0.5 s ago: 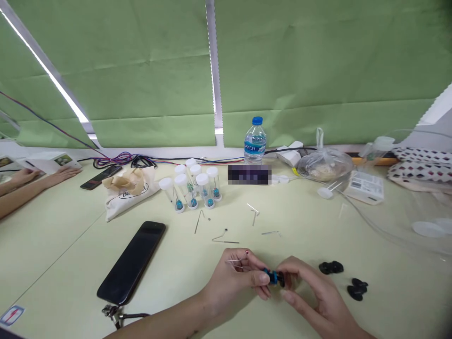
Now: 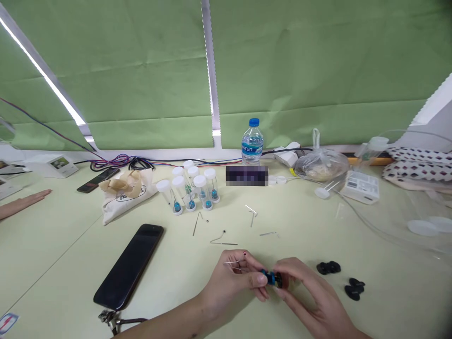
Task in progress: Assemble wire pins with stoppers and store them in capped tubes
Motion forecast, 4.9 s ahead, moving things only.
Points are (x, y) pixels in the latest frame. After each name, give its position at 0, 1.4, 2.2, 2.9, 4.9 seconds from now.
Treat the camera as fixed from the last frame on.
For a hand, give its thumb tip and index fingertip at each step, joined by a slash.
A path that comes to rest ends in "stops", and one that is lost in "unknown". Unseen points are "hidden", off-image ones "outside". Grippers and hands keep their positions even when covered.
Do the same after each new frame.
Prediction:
blue and black stopper with wire pins: (272, 279) (272, 282) (273, 285) (272, 279) (265, 268)
left hand: (269, 277)/(262, 275) (270, 280)/(265, 277) (273, 285)/(267, 281) (269, 279)/(264, 276) (262, 267)/(257, 266)
right hand: (282, 285)/(275, 275) (280, 289)/(276, 276) (281, 289)/(280, 295) (279, 285)/(274, 280) unknown

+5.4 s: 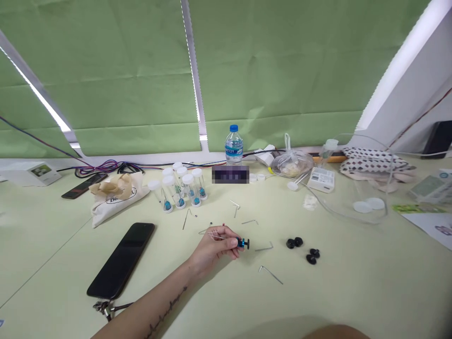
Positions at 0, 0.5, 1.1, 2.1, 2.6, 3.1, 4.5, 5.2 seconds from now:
blue and black stopper with wire pins: (243, 243) (242, 241) (248, 254) stops
left hand: (239, 240)/(237, 243) (237, 239)/(237, 241) (246, 254)/(243, 255) (245, 248)/(242, 252) (244, 248)/(243, 249) (246, 252)/(245, 253) stops

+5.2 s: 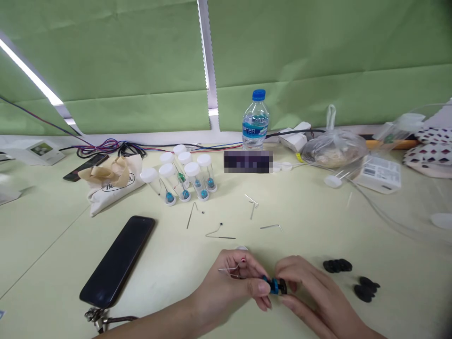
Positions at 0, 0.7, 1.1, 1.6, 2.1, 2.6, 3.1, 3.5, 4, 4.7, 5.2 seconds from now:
right hand: (285, 295)/(281, 293) (284, 298)/(278, 282) (284, 293)/(282, 296) (285, 291)/(280, 290) (286, 292)/(281, 289) (283, 295)/(283, 293) (285, 298)/(285, 298) (283, 300)/(282, 287) (287, 301)/(284, 299) stops

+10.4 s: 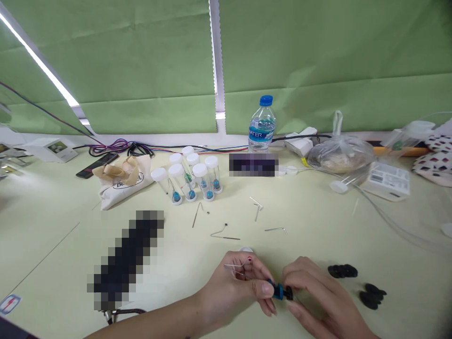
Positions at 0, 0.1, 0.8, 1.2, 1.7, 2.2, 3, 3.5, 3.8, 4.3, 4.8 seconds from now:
left hand: (277, 289)/(271, 286) (276, 286)/(270, 282) (274, 284)/(268, 280) stops
right hand: (292, 297)/(289, 299) (291, 295)/(287, 293) (290, 294)/(286, 290) (291, 293)/(285, 288) (291, 292)/(285, 287) (290, 294)/(288, 294) (288, 291)/(285, 282) (288, 293)/(288, 296) (288, 294)/(285, 290) (289, 292)/(285, 287) (289, 294)/(285, 293)

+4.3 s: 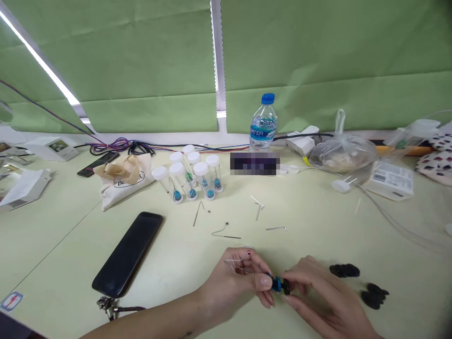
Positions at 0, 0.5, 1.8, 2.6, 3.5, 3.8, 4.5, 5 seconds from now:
right hand: (290, 292)/(287, 287) (290, 293)/(287, 292) (292, 300)/(287, 281) (302, 303)/(289, 286) (310, 305)/(291, 287) stops

